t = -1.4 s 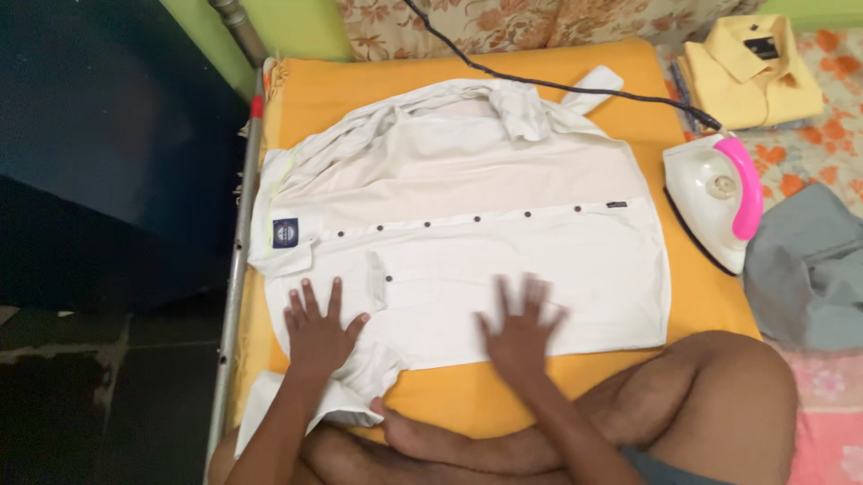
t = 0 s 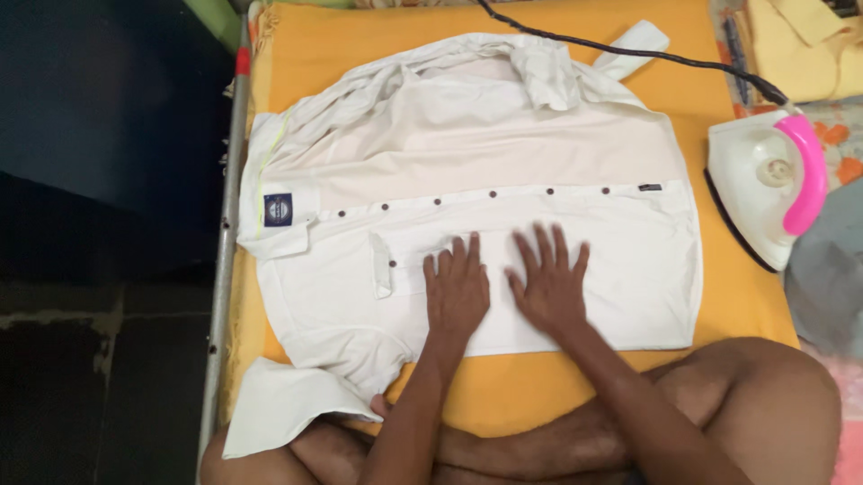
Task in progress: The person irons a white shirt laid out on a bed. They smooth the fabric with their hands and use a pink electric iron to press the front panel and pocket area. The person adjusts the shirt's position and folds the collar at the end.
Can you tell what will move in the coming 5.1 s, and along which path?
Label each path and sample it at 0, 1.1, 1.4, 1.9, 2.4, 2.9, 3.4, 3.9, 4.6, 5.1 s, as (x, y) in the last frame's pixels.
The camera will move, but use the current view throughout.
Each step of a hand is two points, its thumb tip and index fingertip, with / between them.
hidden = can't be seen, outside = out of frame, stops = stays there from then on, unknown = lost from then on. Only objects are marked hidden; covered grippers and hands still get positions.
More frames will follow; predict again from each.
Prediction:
white button-up shirt: (468, 209) (468, 209) (468, 209) (476, 191) (464, 204) (472, 208) (475, 207) (467, 204) stops
left hand: (482, 271)/(470, 237) (507, 233)/(491, 195) (567, 282)/(555, 237) (669, 307)/(665, 255) (678, 345)/(670, 283) (596, 359)/(606, 341) (592, 371)/(603, 354) (574, 324)/(578, 315) (560, 252)/(540, 208) (548, 268)/(527, 222)
right hand: (510, 272)/(519, 236) (548, 230)/(574, 196) (572, 251)/(601, 219) (689, 267)/(670, 255) (672, 302)/(683, 306) (676, 343)/(687, 336) (698, 341)/(710, 328) (668, 279)/(691, 267) (608, 207)/(641, 177) (539, 242)/(546, 207)

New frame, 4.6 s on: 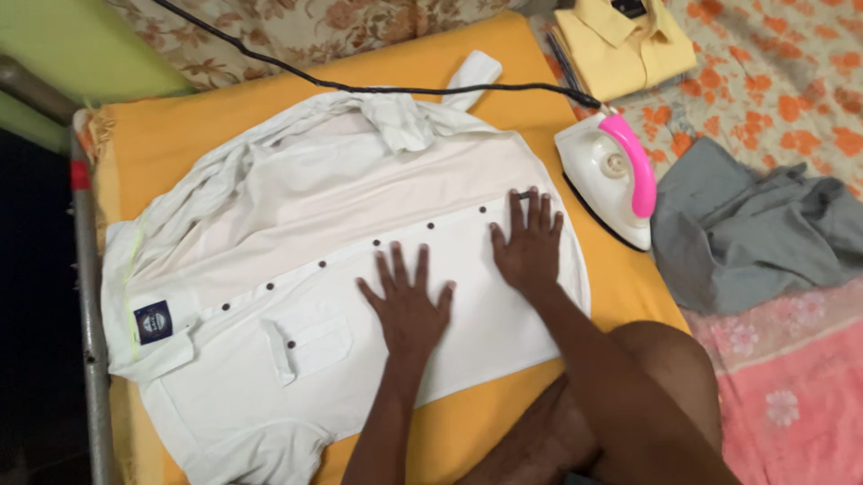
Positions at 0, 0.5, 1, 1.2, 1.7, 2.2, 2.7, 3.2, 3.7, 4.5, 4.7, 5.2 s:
left hand: (453, 289)/(424, 250) (444, 308)/(413, 268) (344, 299)/(320, 274) (327, 292)/(307, 261) (329, 295)/(293, 277) (237, 302)/(226, 296) (235, 334)/(217, 321) (212, 337)/(165, 327) (190, 336)/(166, 321) (226, 344)/(181, 331) (248, 357)/(193, 359) (218, 378)/(162, 378)
right hand: (492, 231)/(514, 196) (433, 282)/(432, 246) (363, 323)/(350, 288) (338, 303)/(332, 263) (351, 303)/(341, 277) (275, 343)/(265, 304) (266, 352)/(251, 301) (266, 346)/(253, 302) (266, 346)/(255, 301) (269, 350)/(255, 303) (288, 350)/(277, 303) (366, 337)/(367, 292)

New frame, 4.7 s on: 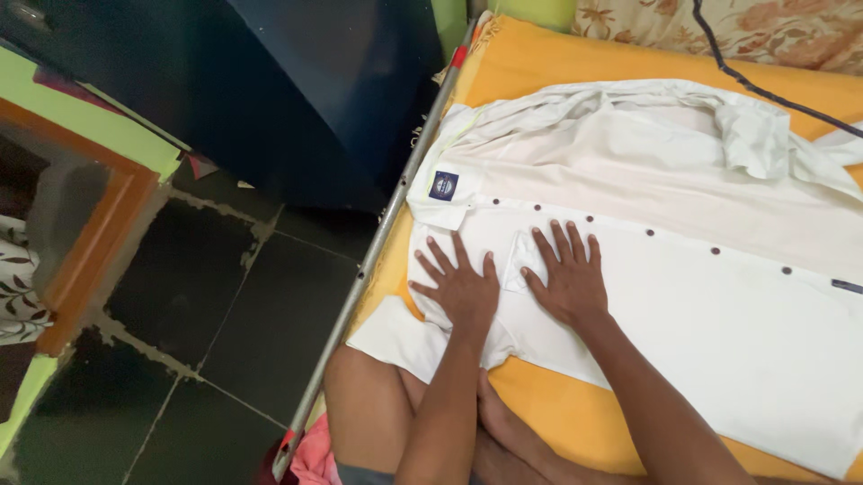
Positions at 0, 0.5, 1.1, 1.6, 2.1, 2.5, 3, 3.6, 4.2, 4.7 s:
pink and white electric iron: outside outside outside outside outside (725, 335) (698, 336) (708, 333) (697, 287) (678, 279)
left hand: (490, 256)/(452, 233) (453, 259)/(421, 234) (485, 264)/(441, 248) (540, 278)/(500, 251) (571, 299)/(553, 259) (600, 378)/(592, 323) (550, 355)/(546, 343) (546, 316)/(535, 306) (550, 302)/(542, 262) (576, 254)/(571, 218)
right hand: (524, 270)/(536, 228) (594, 301)/(619, 264) (776, 333)/(833, 329) outside outside (774, 306)/(804, 280) (665, 321)/(701, 331) (661, 332)/(696, 312) (648, 263)/(695, 261) (632, 253)/(682, 253)

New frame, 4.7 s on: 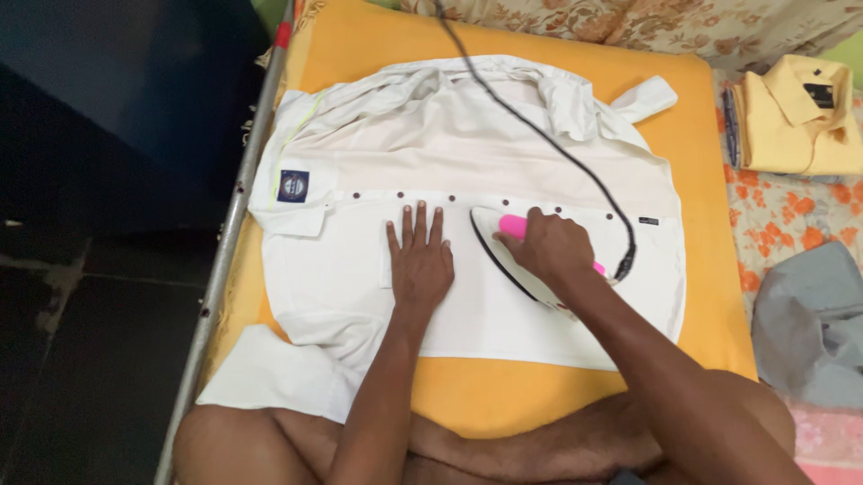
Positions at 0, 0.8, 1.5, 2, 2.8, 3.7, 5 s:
pink and white electric iron: (537, 256) (510, 244) (556, 273) (575, 271) (553, 334) (480, 329) (551, 331)
left hand: (448, 246)/(438, 210) (445, 239)/(438, 203) (466, 254)/(458, 216) (501, 276)/(493, 238) (440, 286)/(453, 259) (361, 268)/(365, 248) (422, 291)/(428, 263)
right hand: (496, 237)/(537, 232) (474, 220)/(513, 216) (528, 243)/(568, 252) (548, 238)/(587, 249) (532, 362)/(550, 327) (450, 346)/(478, 321) (521, 316)/(558, 318)

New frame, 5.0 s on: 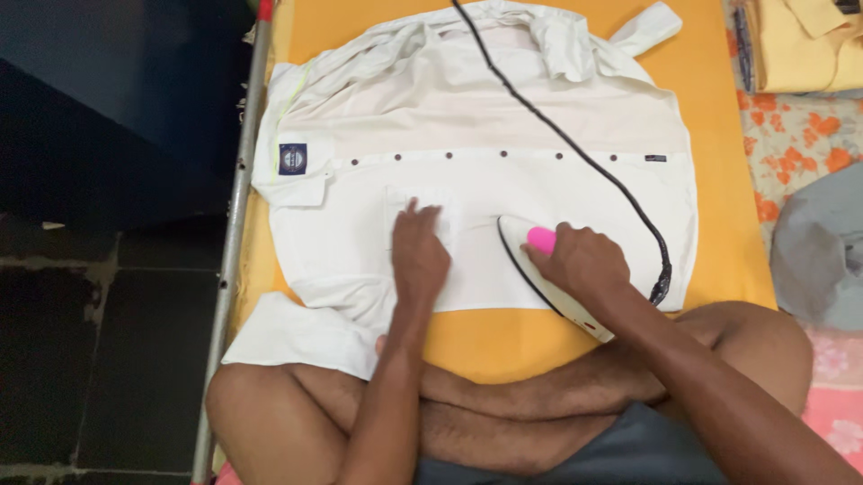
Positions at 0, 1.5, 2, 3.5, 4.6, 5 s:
pink and white electric iron: (560, 269) (594, 209) (563, 197) (635, 217) (663, 208) (668, 198)
left hand: (427, 238)/(430, 210) (480, 202)/(469, 169) (500, 184)/(490, 155) (520, 178)/(506, 149) (514, 180)/(500, 151) (511, 180)/(498, 151)
right hand: (524, 252)/(563, 252) (565, 169)/(602, 186) (536, 158)/(575, 169) (614, 176)/(653, 198) (643, 160)/(684, 182) (648, 151)/(688, 175)

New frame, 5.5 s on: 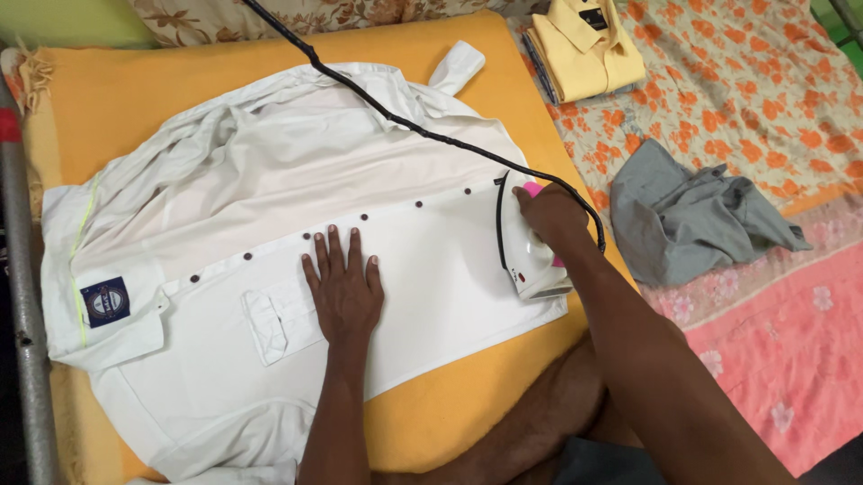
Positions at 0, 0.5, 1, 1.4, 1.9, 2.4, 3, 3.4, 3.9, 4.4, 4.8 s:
pink and white electric iron: (538, 232) (542, 232) (577, 224) (540, 226) (523, 247) (562, 255) (583, 273) (603, 274) (526, 276) (573, 311) (577, 309)
left hand: (373, 259)/(353, 231) (371, 261)/(353, 234) (372, 260)/(351, 232) (371, 261)/(351, 233) (365, 260)/(348, 236) (374, 269)/(363, 248) (517, 387)/(506, 346) (513, 395)/(506, 352) (514, 398)/(511, 356) (504, 403)/(508, 369) (499, 399)/(502, 373)
right hand: (516, 189)/(540, 214) (520, 187)/(547, 207) (547, 192)/(590, 195) (524, 245)/(532, 216) (514, 277)/(505, 249) (560, 292)/(546, 262) (573, 307)/(568, 281) (592, 307)/(593, 278) (507, 304)/(526, 279) (555, 343)/(571, 316) (566, 345)/(575, 315)

